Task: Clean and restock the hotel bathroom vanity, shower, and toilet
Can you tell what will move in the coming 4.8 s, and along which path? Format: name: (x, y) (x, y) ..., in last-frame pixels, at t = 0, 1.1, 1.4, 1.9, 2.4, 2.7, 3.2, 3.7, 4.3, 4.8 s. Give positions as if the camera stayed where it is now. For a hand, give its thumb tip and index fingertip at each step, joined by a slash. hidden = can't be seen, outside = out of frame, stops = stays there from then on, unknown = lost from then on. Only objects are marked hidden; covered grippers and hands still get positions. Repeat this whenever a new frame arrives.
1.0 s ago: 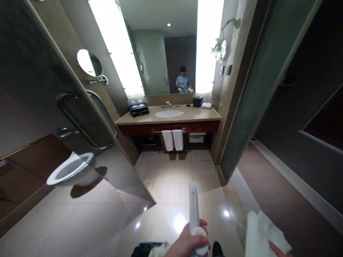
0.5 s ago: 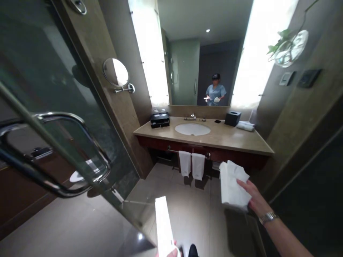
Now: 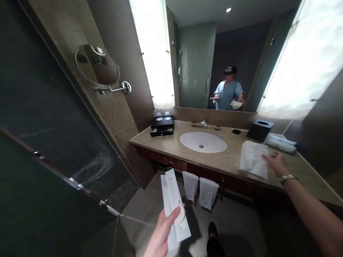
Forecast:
round white wrapped soap: (180, 215) (175, 133) (184, 131) (234, 126) hidden hidden hidden (223, 123) stops
white rectangular amenity packet: (177, 202) (173, 137) (182, 131) (176, 133) (170, 135) (173, 131) (154, 127) (155, 127) (159, 130) (159, 129)
long white toothbrush packet: (168, 203) (170, 137) (179, 133) (172, 133) (165, 133) (167, 133) (151, 130) (152, 131) (146, 136) (155, 134)
left hand: (181, 207)/(180, 205) (175, 138)/(175, 141) (184, 133)/(184, 138) unknown

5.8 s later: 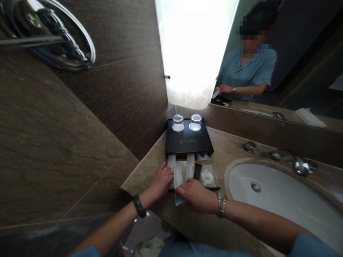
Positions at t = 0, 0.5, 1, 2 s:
long white toothbrush packet: (178, 183) (179, 172) stops
left hand: (171, 179)/(173, 181) (161, 192)/(164, 193) (194, 198)/(196, 195) (195, 194)/(199, 194)
right hand: (182, 200)/(180, 198) (180, 174)/(175, 168) (189, 171)/(185, 167) (198, 164)/(194, 162)

